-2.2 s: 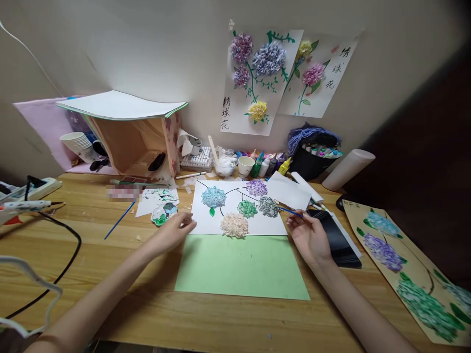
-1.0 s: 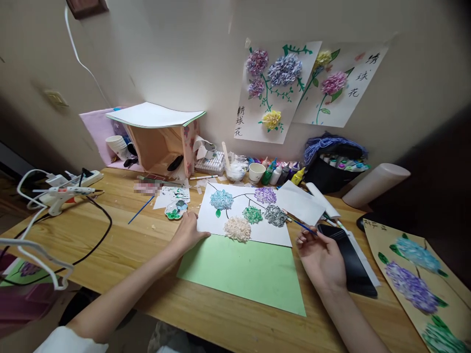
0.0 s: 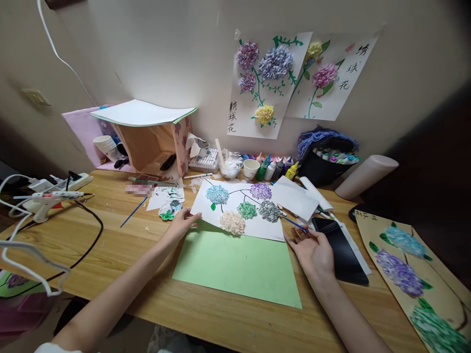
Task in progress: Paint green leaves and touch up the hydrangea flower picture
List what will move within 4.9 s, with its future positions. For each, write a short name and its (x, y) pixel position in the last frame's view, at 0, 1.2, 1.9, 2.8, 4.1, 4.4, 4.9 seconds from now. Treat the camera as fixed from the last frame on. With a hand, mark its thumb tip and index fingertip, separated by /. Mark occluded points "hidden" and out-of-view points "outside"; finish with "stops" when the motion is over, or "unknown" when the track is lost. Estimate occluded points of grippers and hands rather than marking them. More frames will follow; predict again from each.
white paper with hydrangea flowers: (239, 208) (225, 240) (228, 244) (223, 236) (221, 230) stops
thin blue paintbrush: (296, 225) (297, 207) (279, 200) (288, 212) (266, 214) stops
left hand: (203, 213)/(199, 214) (185, 214)/(182, 215) (196, 211)/(190, 208) (203, 197)/(203, 195) (193, 226)/(195, 232) (197, 233)/(199, 239) (198, 232)/(199, 239)
right hand: (307, 231)/(306, 228) (297, 213)/(294, 210) (280, 218)/(273, 219) (287, 207)/(274, 206) (261, 214)/(255, 215) stops

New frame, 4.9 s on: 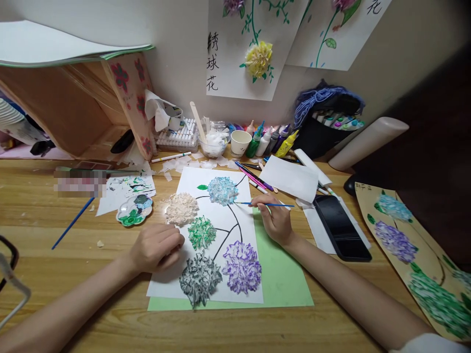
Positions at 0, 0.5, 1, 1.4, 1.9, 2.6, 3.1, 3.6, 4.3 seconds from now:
thin blue paintbrush: (265, 204) (268, 203) (277, 201) (276, 201) (273, 201) (270, 201) (272, 200) (276, 202) (276, 203)
right hand: (260, 205)/(251, 207) (265, 203)/(256, 207) (274, 201)/(264, 205) (274, 200)/(264, 205) (272, 201)/(261, 203) (267, 201)/(256, 202) (269, 199)/(259, 202) (275, 201)/(265, 205) (273, 202)/(264, 207)

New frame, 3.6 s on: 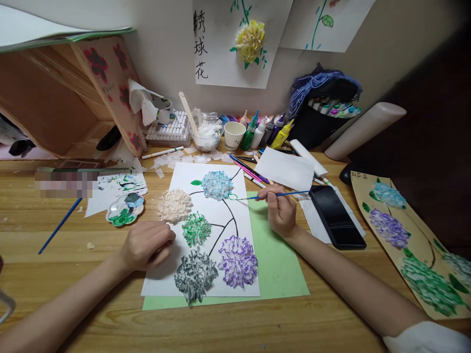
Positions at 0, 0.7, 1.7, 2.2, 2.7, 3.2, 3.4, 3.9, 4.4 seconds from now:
thin blue paintbrush: (271, 195) (271, 196) (270, 196) (284, 197) (194, 198) (187, 193) (198, 187) (184, 201) (274, 173)
small flower-shaped paint palette: (125, 209) (125, 209) (125, 209) (125, 209) (126, 211) (129, 208) (135, 190) (147, 190) (174, 174)
left hand: (167, 238)/(170, 248) (167, 238)/(169, 248) (167, 238)/(169, 248) (117, 205)/(116, 197) (112, 201)/(111, 207) (112, 203)/(112, 208) (115, 191)/(117, 195) (127, 192)/(125, 197) (160, 177)/(155, 180)
right hand: (270, 194)/(260, 199) (268, 195)/(258, 200) (265, 197)/(256, 200) (284, 195)/(272, 198) (187, 200)/(168, 202) (179, 195)/(170, 203) (190, 191)/(178, 194) (182, 204)/(166, 206) (272, 173)/(259, 175)

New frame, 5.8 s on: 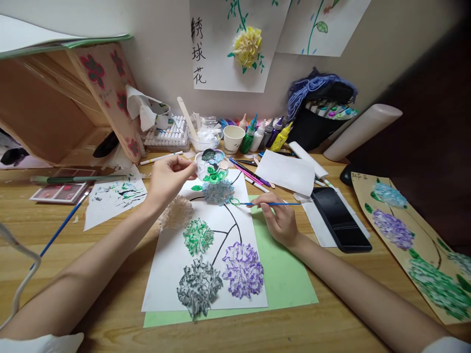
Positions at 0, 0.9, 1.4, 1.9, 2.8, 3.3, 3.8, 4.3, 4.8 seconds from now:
thin blue paintbrush: (267, 204) (276, 203) (278, 204) (286, 206) (285, 204) (273, 205) (277, 208) (276, 207) (274, 216)
small flower-shaped paint palette: (212, 165) (210, 163) (210, 162) (212, 166) (215, 171) (216, 171) (215, 170) (213, 169) (223, 183)
left hand: (199, 166)/(196, 168) (198, 164)/(194, 165) (197, 164)/(193, 165) (202, 166)/(197, 169) (205, 171)/(201, 173) (205, 170)/(200, 173) (203, 170)/(198, 172) (202, 169)/(198, 171) (210, 179)/(206, 181)
right hand: (262, 205)/(253, 206) (273, 201)/(264, 205) (273, 202)/(264, 207) (280, 207)/(269, 205) (283, 206)/(270, 206) (270, 206)/(260, 208) (272, 207)/(262, 210) (272, 207)/(262, 210) (269, 218)/(256, 212)

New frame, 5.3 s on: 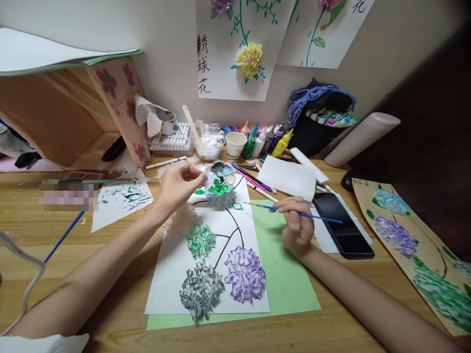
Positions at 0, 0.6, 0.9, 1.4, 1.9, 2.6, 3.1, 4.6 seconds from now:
thin blue paintbrush: (291, 212) (277, 210) (278, 211) (280, 215) (275, 217) (272, 209) (273, 210) (275, 206)
right hand: (290, 212)/(276, 213) (274, 210)/(264, 214) (276, 210)/(266, 214) (276, 217)/(265, 212) (276, 220)/(262, 213) (271, 209)/(258, 211) (272, 209)/(259, 212) (273, 206)/(262, 211)

